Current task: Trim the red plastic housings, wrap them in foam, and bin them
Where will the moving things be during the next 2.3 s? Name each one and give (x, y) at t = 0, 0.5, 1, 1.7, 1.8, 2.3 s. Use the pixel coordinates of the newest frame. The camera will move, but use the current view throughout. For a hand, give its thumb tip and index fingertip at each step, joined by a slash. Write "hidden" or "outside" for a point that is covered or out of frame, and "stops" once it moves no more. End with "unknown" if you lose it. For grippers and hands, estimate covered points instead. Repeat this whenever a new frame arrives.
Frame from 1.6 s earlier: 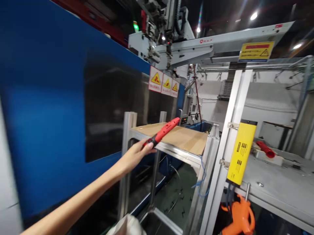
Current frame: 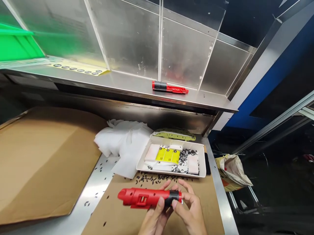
red and black plastic housing: (150, 198) (150, 176) (154, 163) (154, 159) (153, 158) (156, 157)
left hand: (160, 195)/(167, 183) (159, 174)/(164, 168) (163, 159)/(167, 158) (163, 154)/(166, 154) (161, 154)/(165, 153) (157, 154)/(161, 152)
right hand: (174, 201)/(173, 200) (168, 177)/(164, 178) (168, 163)/(166, 165) (167, 157)/(165, 161) (168, 158)/(166, 163) (172, 165)/(171, 161)

